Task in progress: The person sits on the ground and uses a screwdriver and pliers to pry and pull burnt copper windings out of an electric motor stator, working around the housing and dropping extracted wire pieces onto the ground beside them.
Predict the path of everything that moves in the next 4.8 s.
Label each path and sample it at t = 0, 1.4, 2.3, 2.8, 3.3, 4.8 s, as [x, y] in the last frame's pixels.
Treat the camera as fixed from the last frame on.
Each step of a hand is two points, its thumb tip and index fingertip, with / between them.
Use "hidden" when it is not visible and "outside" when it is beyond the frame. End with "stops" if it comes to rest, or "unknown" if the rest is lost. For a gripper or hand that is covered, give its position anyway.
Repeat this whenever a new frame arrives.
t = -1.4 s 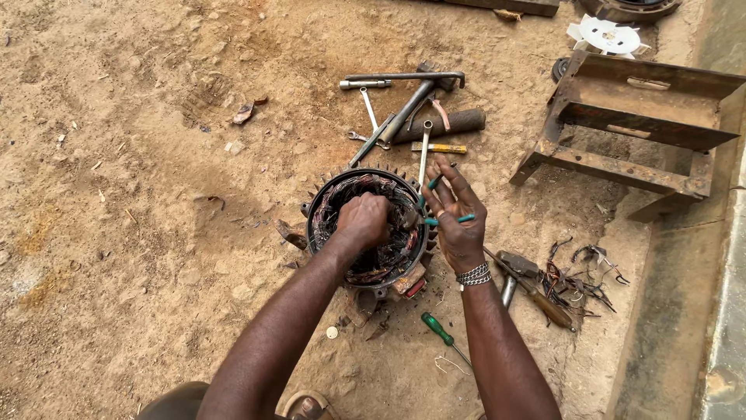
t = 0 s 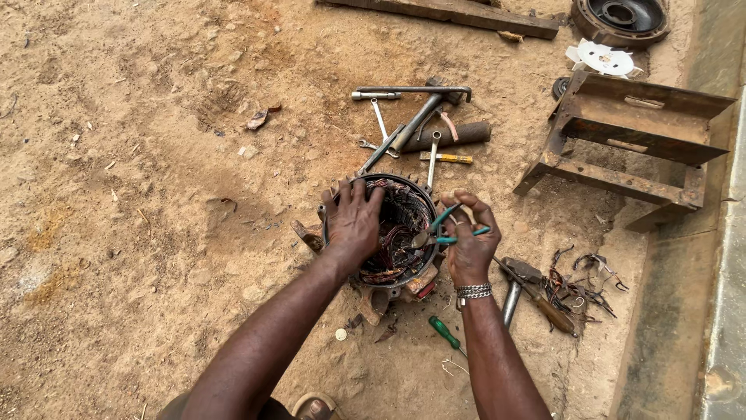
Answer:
teal-handled pliers: [438, 232] [433, 219] hidden hidden hidden [425, 209]
left hand: [373, 221]/[376, 212] [433, 178]/[431, 166] [458, 240]/[424, 170] [461, 234]/[419, 166] [451, 221]/[423, 176] [452, 233]/[432, 161]
right hand: [458, 213]/[464, 198] [446, 216]/[440, 216] [430, 208]/[430, 179] [421, 199]/[416, 181] [418, 199]/[396, 182] [414, 188]/[413, 188]

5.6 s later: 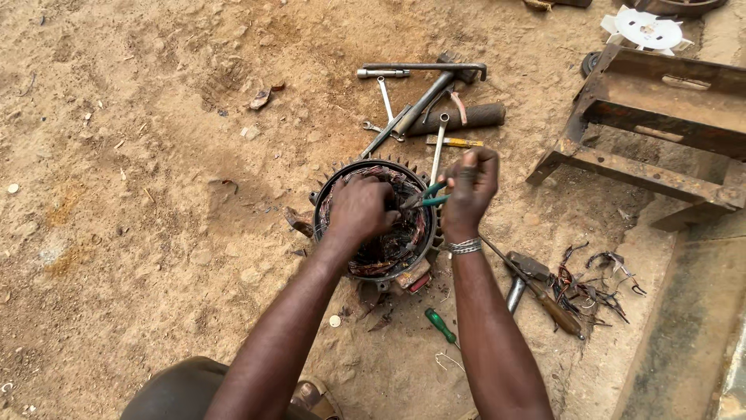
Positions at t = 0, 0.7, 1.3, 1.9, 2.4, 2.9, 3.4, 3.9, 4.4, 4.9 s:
teal-handled pliers: [424, 198] [468, 229] [462, 235] [457, 235] [454, 193] [421, 229] [425, 229] [422, 224] [418, 219] [453, 211]
left hand: [393, 219]/[383, 203] [369, 220]/[369, 230] [406, 206]/[405, 208] [379, 206]/[367, 199] [444, 178]/[445, 179] [429, 166]/[426, 144] [450, 176]/[449, 174] [442, 235]/[427, 170] [434, 221]/[418, 172] [413, 193]/[414, 180]
right hand: [467, 153]/[462, 157] [489, 192]/[512, 186] [479, 213]/[505, 180] [473, 214]/[491, 187] [434, 174]/[465, 165] [433, 237]/[437, 240] [436, 225]/[444, 235] [405, 200]/[420, 172] [400, 190]/[404, 180] [487, 174]/[473, 186]

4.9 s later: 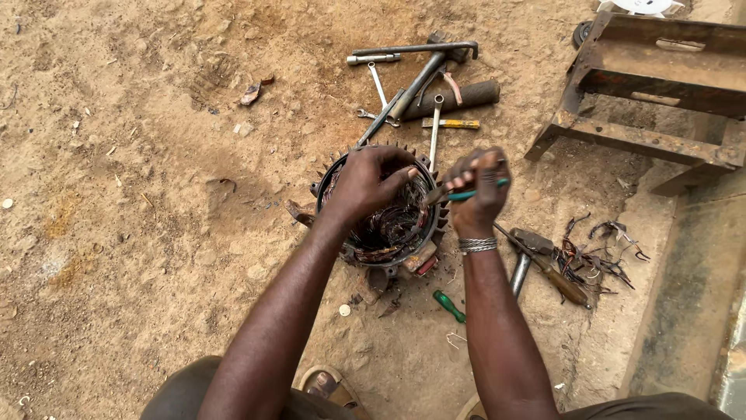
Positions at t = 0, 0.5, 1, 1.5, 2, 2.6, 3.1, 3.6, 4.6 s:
teal-handled pliers: [455, 192] [435, 198] [446, 203] [470, 223] [451, 252] stops
green-handled screwdriver: [460, 317] [460, 317] [460, 317] [460, 317] [460, 317] [423, 305] [618, 206] [376, 235] [441, 274]
finned motor stator with burnt windings: [378, 209] [378, 208] [376, 209] [382, 208] [390, 210] [397, 203] stops
left hand: [413, 178]/[413, 165] [380, 212]/[383, 214] [366, 279]/[357, 257] [321, 187]/[310, 166] [300, 192]/[299, 190] [306, 183]/[306, 183] [305, 178]/[305, 178] stops
right hand: [487, 153]/[473, 166] [435, 185]/[438, 185] [445, 187]/[447, 189] [454, 197]/[467, 197] [543, 275]/[554, 249] [439, 303]/[451, 284] outside [471, 232]/[465, 238] [639, 247]/[607, 285]

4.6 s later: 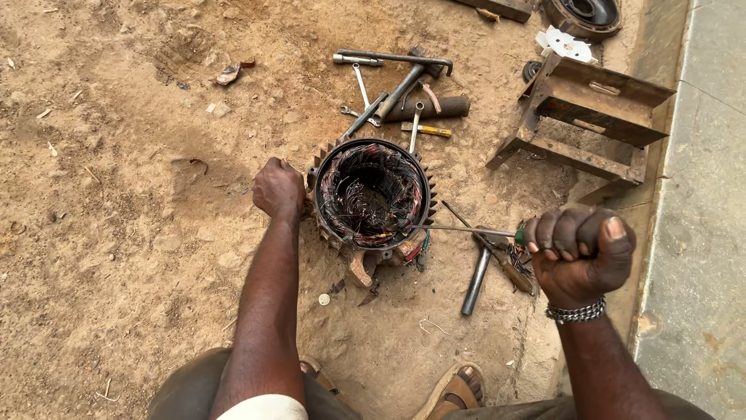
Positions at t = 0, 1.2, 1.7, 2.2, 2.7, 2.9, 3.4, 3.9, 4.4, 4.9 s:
green-handled screwdriver: [495, 232] [424, 258] [418, 265] [404, 276] [405, 280] [407, 276] [430, 258] [475, 185] [433, 103] [425, 206]
right hand: [616, 223]/[585, 256] [431, 329]/[421, 324] [417, 338]/[422, 346] [386, 356]/[387, 353] [395, 367]/[395, 363] [399, 357]/[396, 360] [453, 316]/[448, 332] [508, 162]/[506, 172] [417, 95]/[419, 94] [401, 225]/[403, 237]

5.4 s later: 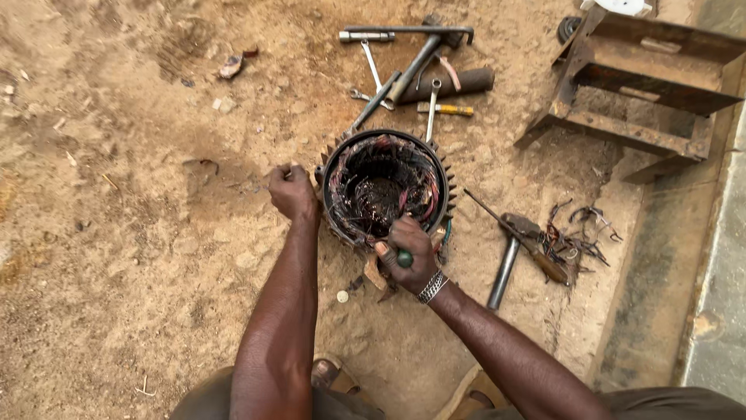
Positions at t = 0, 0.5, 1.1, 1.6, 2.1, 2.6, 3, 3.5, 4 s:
green-handled screwdriver: [402, 251] [343, 256] [497, 205] [472, 212] [451, 203] [479, 195] [498, 212] [488, 205] [420, 199]
finned motor stator with burnt windings: [384, 191] [359, 195] [362, 194] [368, 193] [370, 194] [378, 188] stops
left hand: [295, 161]/[293, 161] [291, 125]/[278, 120] [266, 185]/[278, 186] [299, 226]/[304, 229] [307, 232]/[315, 237] [315, 223]/[318, 229] [318, 216]/[317, 221] [320, 215]/[327, 219] [317, 219]/[316, 224]
right hand: [382, 245]/[407, 253] [316, 259]/[333, 258] [434, 207]/[441, 202] [424, 172]/[434, 148] [427, 225]/[431, 213] [486, 214]/[482, 195] [541, 237]/[524, 212] [527, 221]/[499, 205] [452, 226]/[426, 196]

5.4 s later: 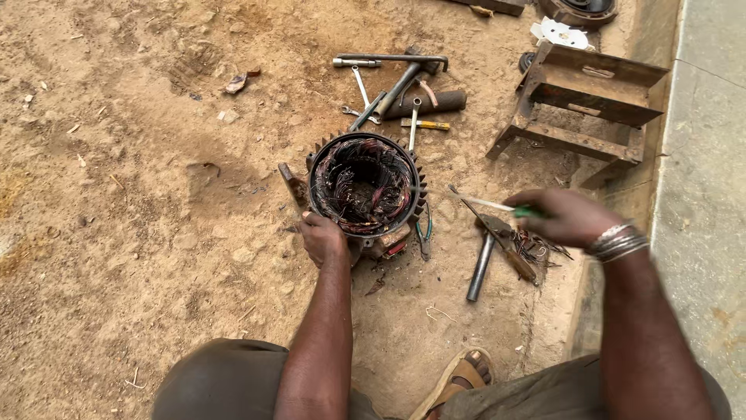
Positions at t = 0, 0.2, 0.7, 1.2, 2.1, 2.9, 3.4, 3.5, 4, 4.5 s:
teal-handled pliers: [424, 234] [424, 234] [421, 229] [464, 203] [414, 180] [427, 182] [435, 183] [433, 185] [412, 169] [459, 196]
green-handled screwdriver: [501, 207] [513, 189] [473, 221] stops
left hand: [304, 215]/[304, 223] [303, 214]/[304, 224] [296, 233]/[310, 239] [294, 218]/[279, 220] [397, 142]/[393, 121] [440, 203]/[402, 132] [436, 200]/[417, 131] [427, 207]/[417, 141] [425, 184]/[399, 148] [374, 190]/[375, 186]
right hand: [520, 226]/[512, 206] [516, 211]/[518, 197] [407, 231]/[427, 218] [454, 189]/[457, 184] [414, 185]/[422, 188] [401, 177]/[418, 139] [405, 162]/[400, 145] [409, 159]/[402, 144] [390, 163]/[378, 162] [439, 175]/[446, 182]

